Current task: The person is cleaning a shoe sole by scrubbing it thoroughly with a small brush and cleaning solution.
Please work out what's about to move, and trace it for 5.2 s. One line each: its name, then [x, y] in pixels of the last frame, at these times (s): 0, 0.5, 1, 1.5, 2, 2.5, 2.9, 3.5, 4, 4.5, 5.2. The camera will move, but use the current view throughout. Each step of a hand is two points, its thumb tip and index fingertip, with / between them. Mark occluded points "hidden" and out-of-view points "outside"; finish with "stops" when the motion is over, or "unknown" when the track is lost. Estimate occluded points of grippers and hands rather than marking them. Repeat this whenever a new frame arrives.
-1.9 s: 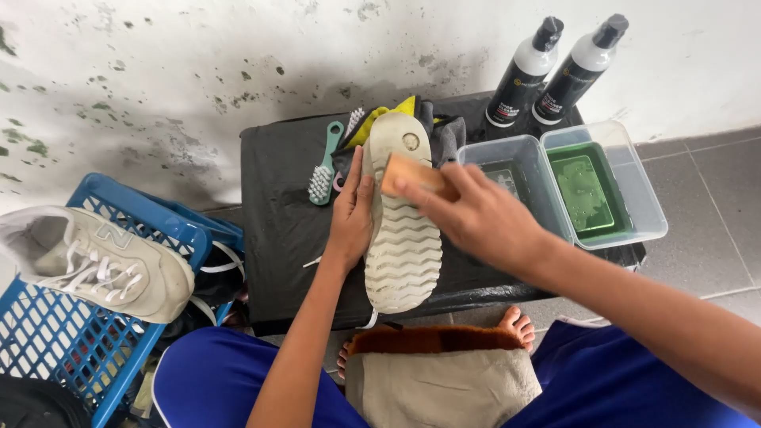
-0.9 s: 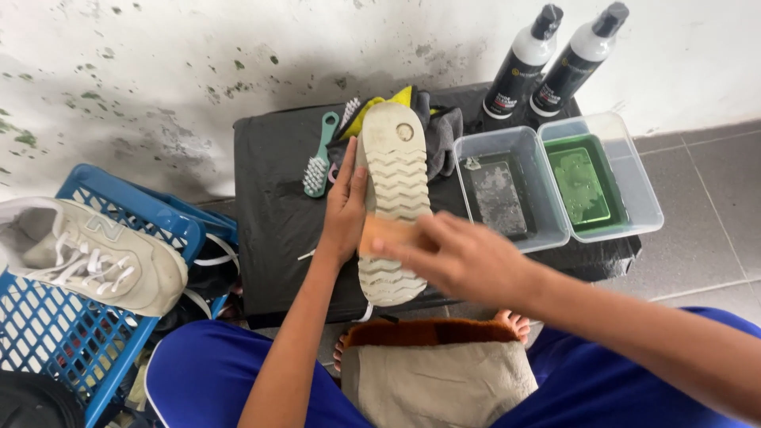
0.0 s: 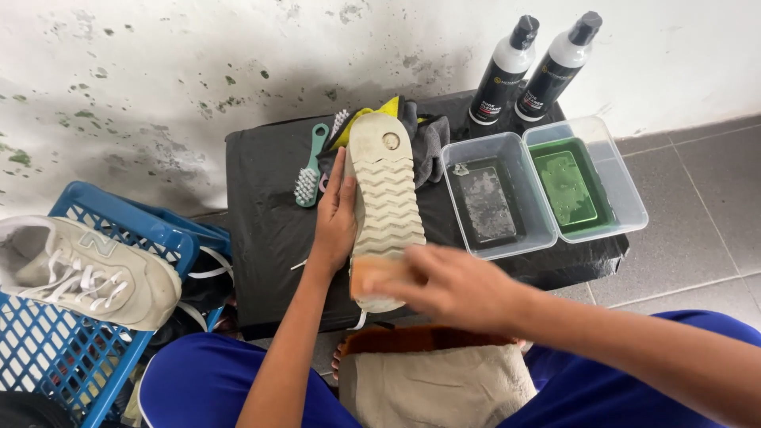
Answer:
wooden scrub brush: [386, 277] [399, 244] [390, 284] [393, 268] [411, 192] [401, 222] [404, 203] [401, 198] [401, 197] [412, 186] [421, 193]
right hand: [402, 293]/[375, 286] [409, 277]/[385, 261] [406, 304]/[379, 294] [409, 286]/[383, 281] [420, 222]/[401, 202] [395, 264]/[378, 217] [394, 237]/[385, 190] [391, 234]/[379, 186] [398, 232]/[377, 185] [408, 219]/[393, 165] [406, 236]/[399, 176]

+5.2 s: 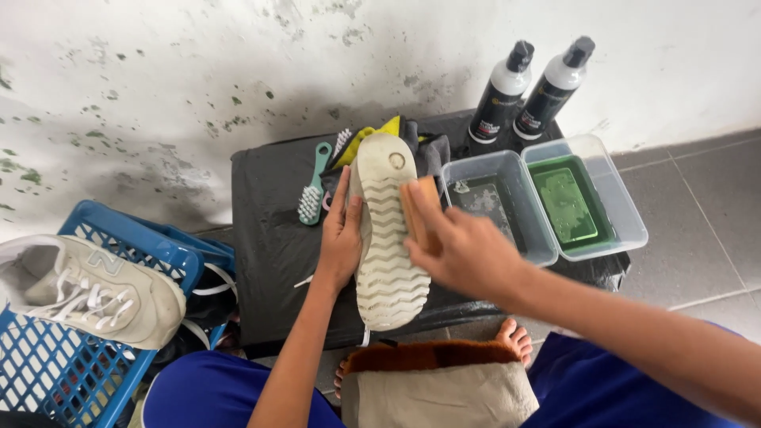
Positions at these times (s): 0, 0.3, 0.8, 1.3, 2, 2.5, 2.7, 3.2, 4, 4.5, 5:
wooden scrub brush: [422, 213] [424, 214] [404, 259] [407, 247] [407, 273] [418, 247] [402, 283] [405, 241] [414, 229] [403, 261] [404, 230]
right hand: [407, 254]/[400, 196] [410, 251]/[403, 192] [399, 296]/[382, 244] [407, 280]/[383, 233] [402, 312]/[382, 260] [411, 284]/[397, 234] [402, 318]/[374, 273] [408, 272]/[386, 226] [408, 264]/[394, 213] [404, 293]/[376, 248] [407, 262]/[385, 216]

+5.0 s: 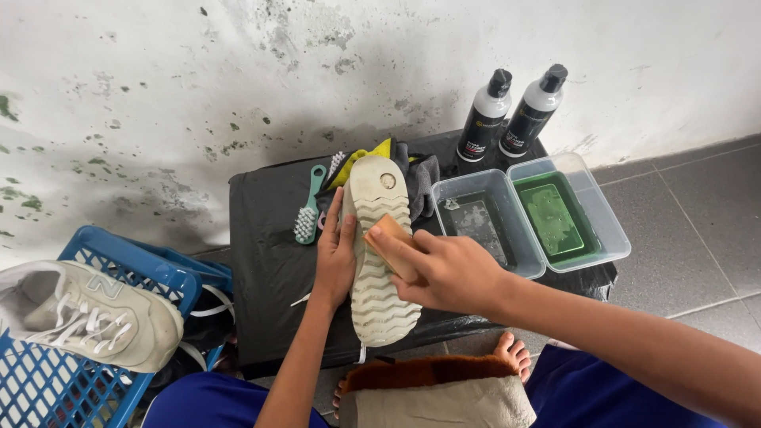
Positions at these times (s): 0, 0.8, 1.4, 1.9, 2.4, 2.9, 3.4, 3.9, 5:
wooden scrub brush: [394, 247] [384, 240] [383, 260] [389, 265] [384, 300] [379, 331] [386, 290] [383, 306] [383, 316]
right hand: [397, 278]/[375, 234] [382, 272]/[357, 226] [382, 296]/[359, 247] [390, 297]/[367, 251] [389, 331]/[359, 297] [388, 353]/[349, 335] [394, 314]/[363, 287] [389, 339]/[356, 307] [391, 338]/[357, 319]

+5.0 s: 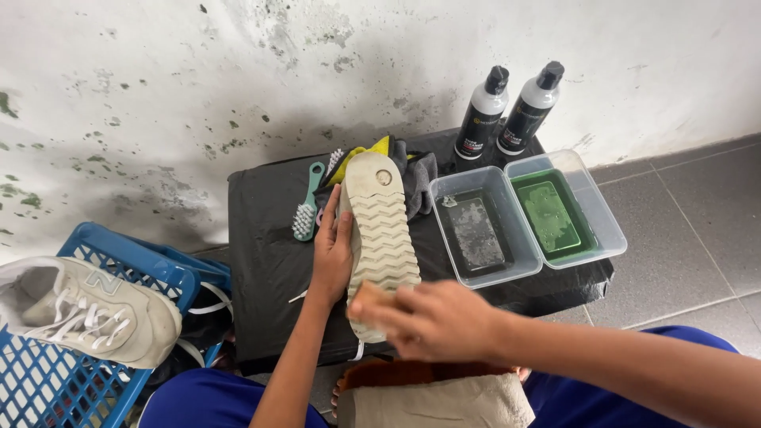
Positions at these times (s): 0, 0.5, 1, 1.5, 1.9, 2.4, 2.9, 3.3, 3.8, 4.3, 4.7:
wooden scrub brush: [380, 309] [379, 327] [384, 292] [382, 333] [383, 314] [390, 262] [405, 217] [408, 218] [410, 224] [407, 238] [402, 248]
right hand: [388, 331]/[354, 312] [391, 348]/[349, 332] [398, 319]/[358, 295] [391, 346]/[351, 338] [395, 332]/[354, 316] [395, 290]/[365, 263] [403, 250]/[387, 206] [399, 258]/[380, 208] [407, 259]/[384, 212] [404, 276]/[381, 225] [405, 284]/[380, 235]

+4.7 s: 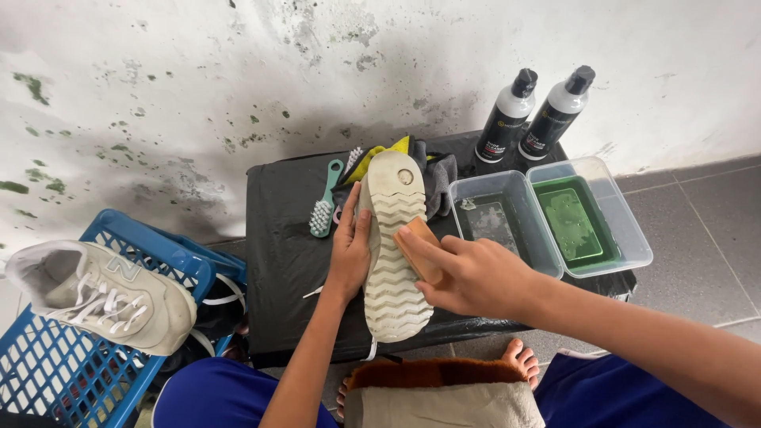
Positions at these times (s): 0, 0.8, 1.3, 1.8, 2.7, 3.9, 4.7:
wooden scrub brush: [423, 250] [424, 252] [432, 252] [420, 301] [434, 255] [406, 245] [404, 272]
right hand: [424, 287]/[401, 236] [415, 297]/[404, 238] [406, 327]/[405, 258] [409, 339]/[405, 277] [419, 291]/[424, 228] [404, 278]/[388, 228] [409, 301]/[383, 260]

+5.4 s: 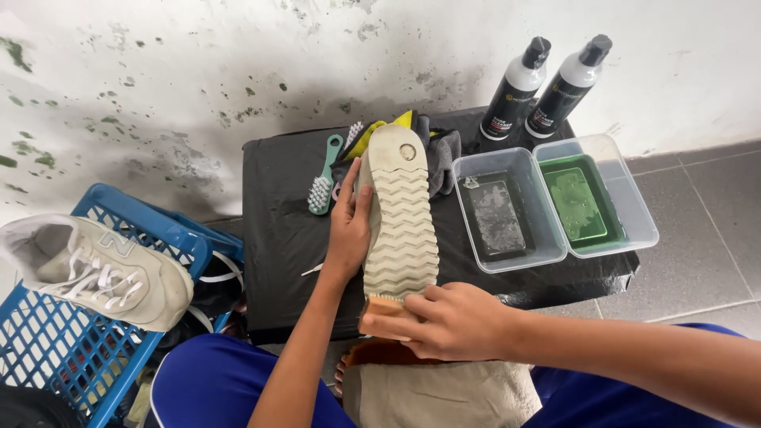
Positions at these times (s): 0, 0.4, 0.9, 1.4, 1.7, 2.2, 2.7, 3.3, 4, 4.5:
wooden scrub brush: [392, 319] [402, 312] [407, 294] [400, 328] [402, 304] [420, 240] [404, 277] [422, 218] [419, 185] [414, 161]
right hand: [399, 333]/[365, 322] [410, 325]/[370, 315] [415, 317]/[378, 305] [412, 339]/[374, 327] [411, 317]/[373, 304] [420, 269]/[400, 230] [411, 305]/[380, 273] [417, 249]/[390, 208] [418, 218]/[398, 180] [410, 187]/[394, 149]

